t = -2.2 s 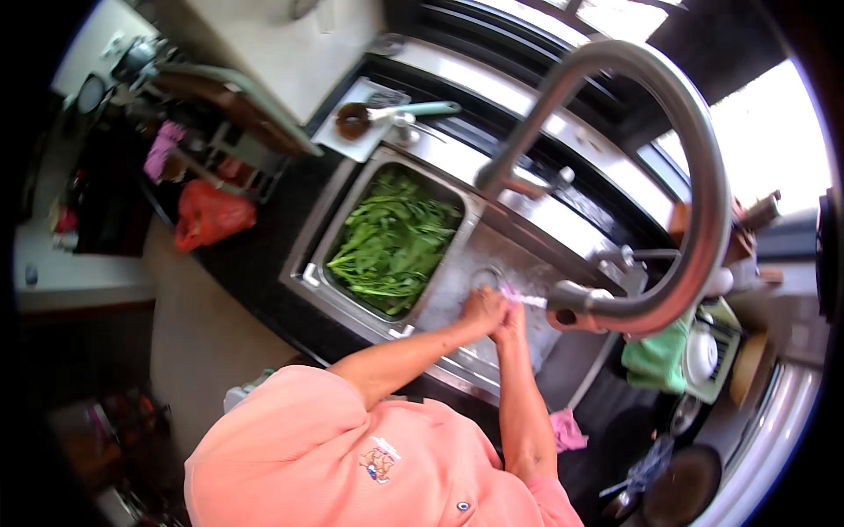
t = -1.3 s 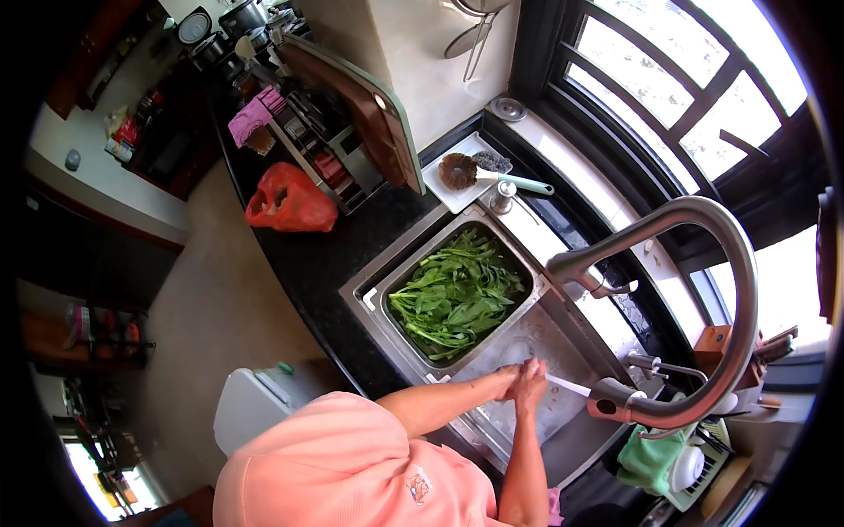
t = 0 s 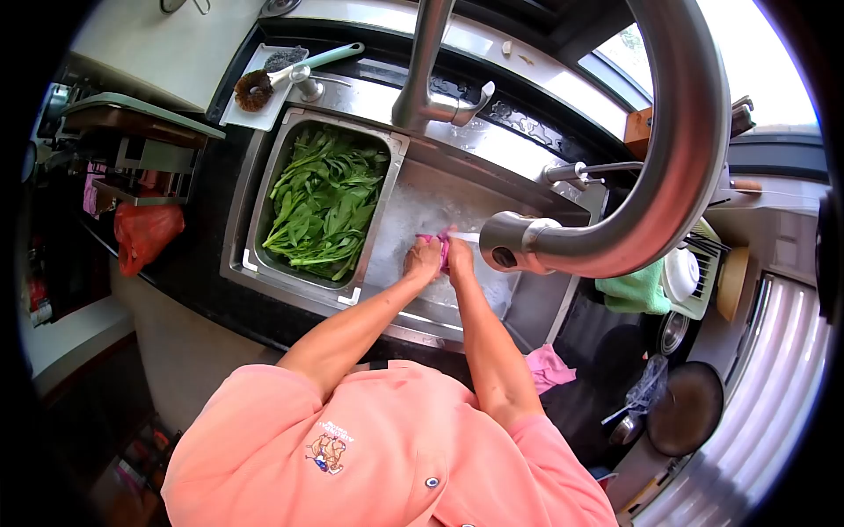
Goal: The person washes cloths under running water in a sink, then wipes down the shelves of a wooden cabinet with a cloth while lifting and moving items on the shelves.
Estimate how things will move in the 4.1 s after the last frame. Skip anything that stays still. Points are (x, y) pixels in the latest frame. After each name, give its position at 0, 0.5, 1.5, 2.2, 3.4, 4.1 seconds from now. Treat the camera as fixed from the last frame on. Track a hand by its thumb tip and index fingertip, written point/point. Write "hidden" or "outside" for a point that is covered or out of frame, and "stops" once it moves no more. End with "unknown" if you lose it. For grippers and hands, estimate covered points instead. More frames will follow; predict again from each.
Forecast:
magenta cloth: (439, 246) (432, 259) hidden (430, 269) hidden (470, 204)
white cloth: hidden hidden hidden (429, 293) (439, 265) (462, 220)
left hand: (434, 239)/(432, 248) (447, 227)/(457, 248) (458, 281)/(452, 291) (428, 279)/(421, 279) (443, 210)/(463, 232) (466, 188)/(479, 202)
right hand: (449, 229)/(440, 242) (427, 292)/(426, 271) (463, 272)/(459, 280) (446, 262)/(443, 256) (445, 225)/(455, 218) (410, 244)/(448, 229)

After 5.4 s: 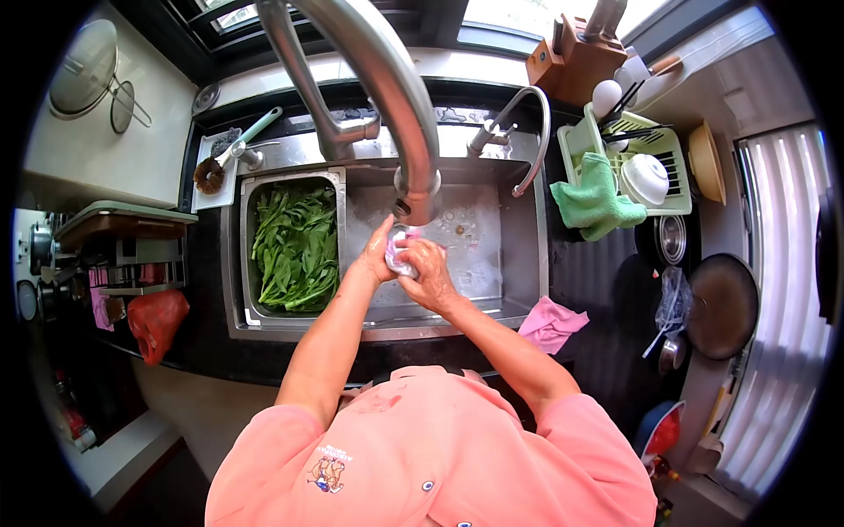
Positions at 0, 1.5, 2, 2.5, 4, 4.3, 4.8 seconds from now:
magenta cloth: (407, 236) hidden (404, 266) hidden hidden hidden hidden
white cloth: (400, 256) hidden hidden hidden (474, 252) hidden hidden
left hand: (398, 215)/(417, 230) (399, 232)/(399, 234) (400, 227)/(409, 230) (386, 215)/(404, 217) (482, 294)/(475, 283) (477, 284)/(475, 277) (470, 276)/(461, 269)
right hand: (399, 269)/(402, 250) (406, 236)/(415, 229) (408, 244)/(417, 222) (398, 247)/(402, 235) (466, 270)/(460, 246) (474, 260)/(476, 248) (474, 260)/(471, 248)

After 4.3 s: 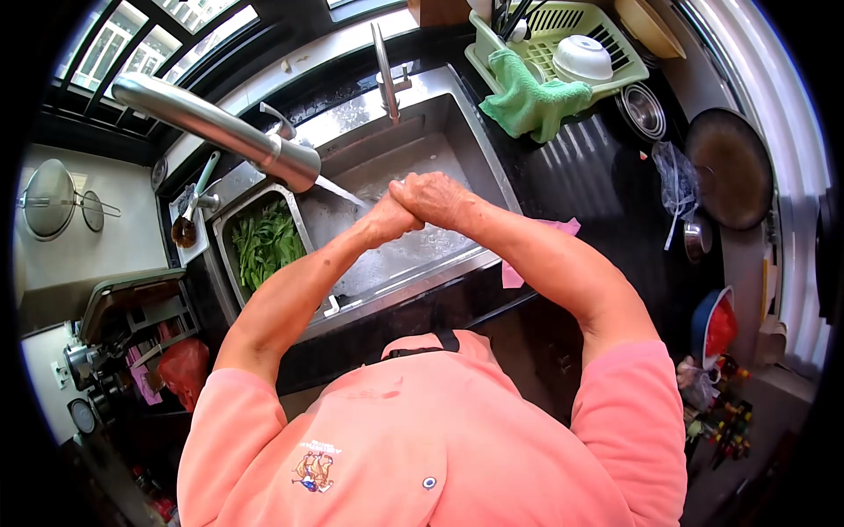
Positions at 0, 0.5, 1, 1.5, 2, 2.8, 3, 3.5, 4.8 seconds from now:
magenta cloth: hidden hidden hidden (415, 249) (382, 285) (411, 286) (402, 286) (359, 282) (510, 248)
white cloth: hidden hidden hidden (397, 251) (424, 255) (469, 222) (454, 232) (582, 253) (583, 252)
left hand: (421, 225)/(415, 219) (416, 221)/(409, 219) (410, 245)/(404, 238) (414, 285)/(401, 251) (354, 277)/(386, 260) (345, 289)/(364, 264) (329, 282)/(356, 263) (344, 265)/(358, 254) (372, 227)/(382, 228)
right hand: (410, 203)/(407, 191) (413, 204)/(406, 194) (419, 255)/(420, 244) (421, 239)/(413, 230) (407, 266)/(402, 257) (483, 228)/(468, 224) (500, 245)/(479, 238) (610, 247)/(590, 233) (620, 252)/(593, 228)

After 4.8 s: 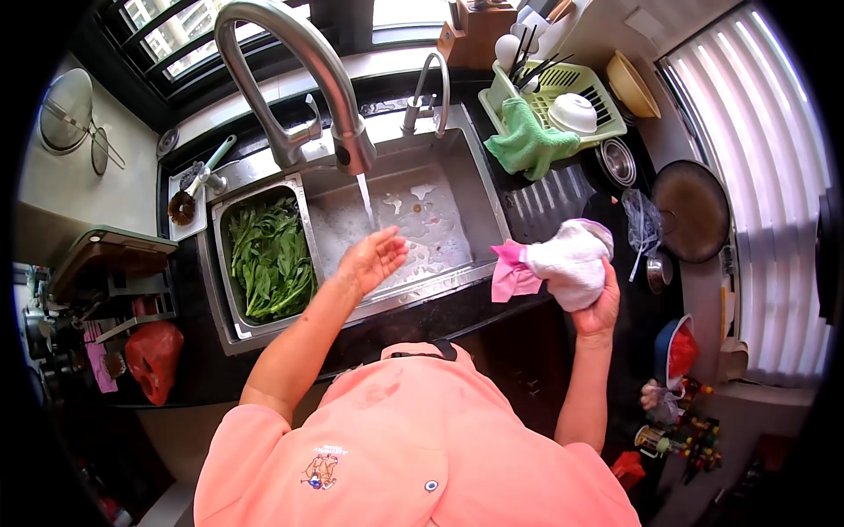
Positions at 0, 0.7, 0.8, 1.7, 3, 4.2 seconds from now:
magenta cloth: (517, 253) (581, 239) (581, 239) (581, 239) (583, 245) (346, 385)
white cloth: (572, 262) (568, 271) (568, 271) (568, 271) (574, 274) (396, 385)
left hand: (392, 228)/(399, 231) (375, 188)/(381, 189) (372, 198)/(381, 199) (380, 249)/(363, 231) (360, 239)/(358, 229) (351, 402)/(385, 349)
right hand: (604, 258)/(582, 241) (366, 220)/(361, 236) (376, 207)/(366, 214) (389, 225)/(391, 229) (595, 264)/(597, 262) (410, 360)/(385, 336)

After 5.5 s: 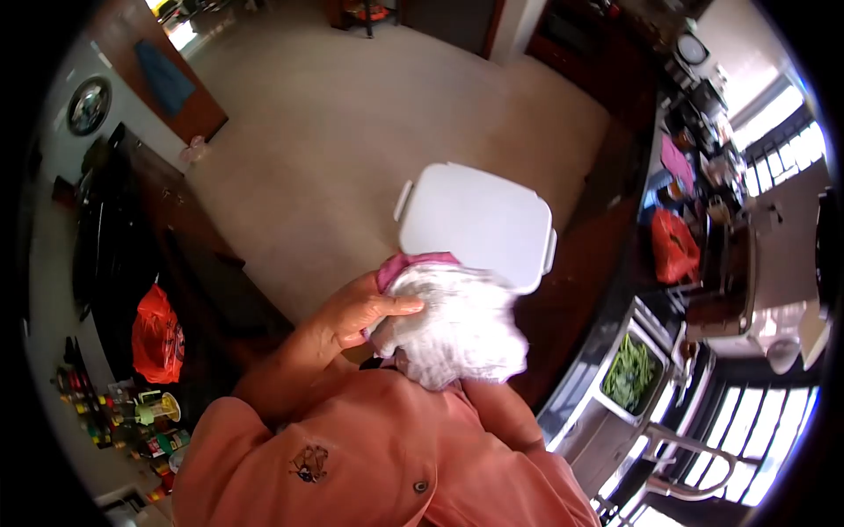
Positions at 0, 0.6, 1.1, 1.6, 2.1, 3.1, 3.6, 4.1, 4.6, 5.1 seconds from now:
magenta cloth: (406, 266) (169, 144) (233, 45) outside outside outside outside outside outside outside
white cloth: (452, 325) (206, 146) (264, 49) outside outside outside outside outside outside outside
left hand: (418, 306)/(432, 278) (208, 176)/(219, 163) (232, 86)/(242, 87) (245, 51)/(249, 52) outside outside outside (264, 5)/(264, 6) outside outside
right hand: (438, 309)/(413, 295) (197, 176)/(200, 177) (246, 67)/(242, 70) (269, 2)/(270, 1) outside outside outside outside outside outside

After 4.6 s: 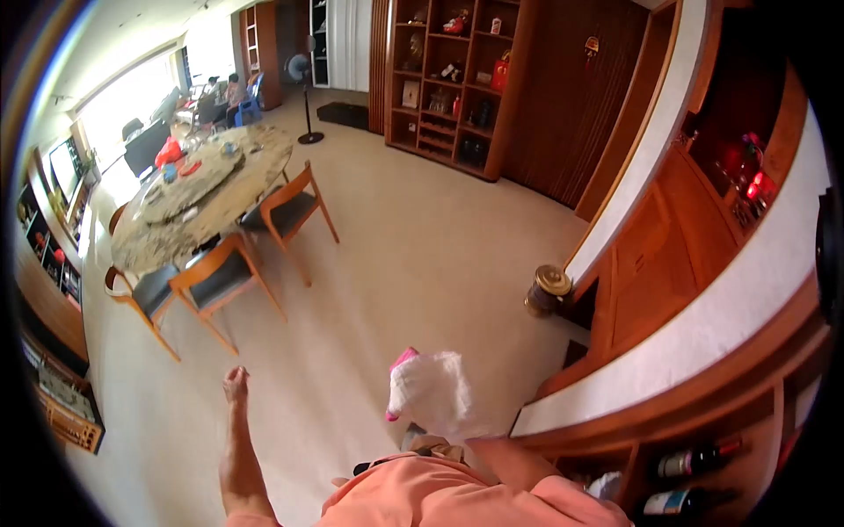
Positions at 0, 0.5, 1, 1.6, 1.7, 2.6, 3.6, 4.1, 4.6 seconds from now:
magenta cloth: (402, 360) (405, 178) (405, 125) (432, 96) (432, 92) (465, 87) (480, 85) (498, 90) (484, 84)
white cloth: (431, 390) (425, 192) (421, 128) (441, 100) (440, 98) (467, 88) (471, 89) (490, 94) (473, 87)
left hand: (244, 376)/(248, 382) (355, 373)/(357, 376) (335, 203)/(336, 207) (383, 198)/(382, 200) (387, 191)/(387, 193) (409, 142)/(407, 145) (423, 121)/(422, 124) (433, 127)/(431, 129) (426, 125)/(425, 127)
right hand: (413, 396)/(409, 389) (409, 190)/(406, 193) (423, 121)/(418, 126) (445, 97)/(435, 97) (444, 94)/(435, 94) (477, 88)/(466, 87) (474, 84)/(475, 82) (493, 92)/(496, 93) (475, 82)/(479, 80)

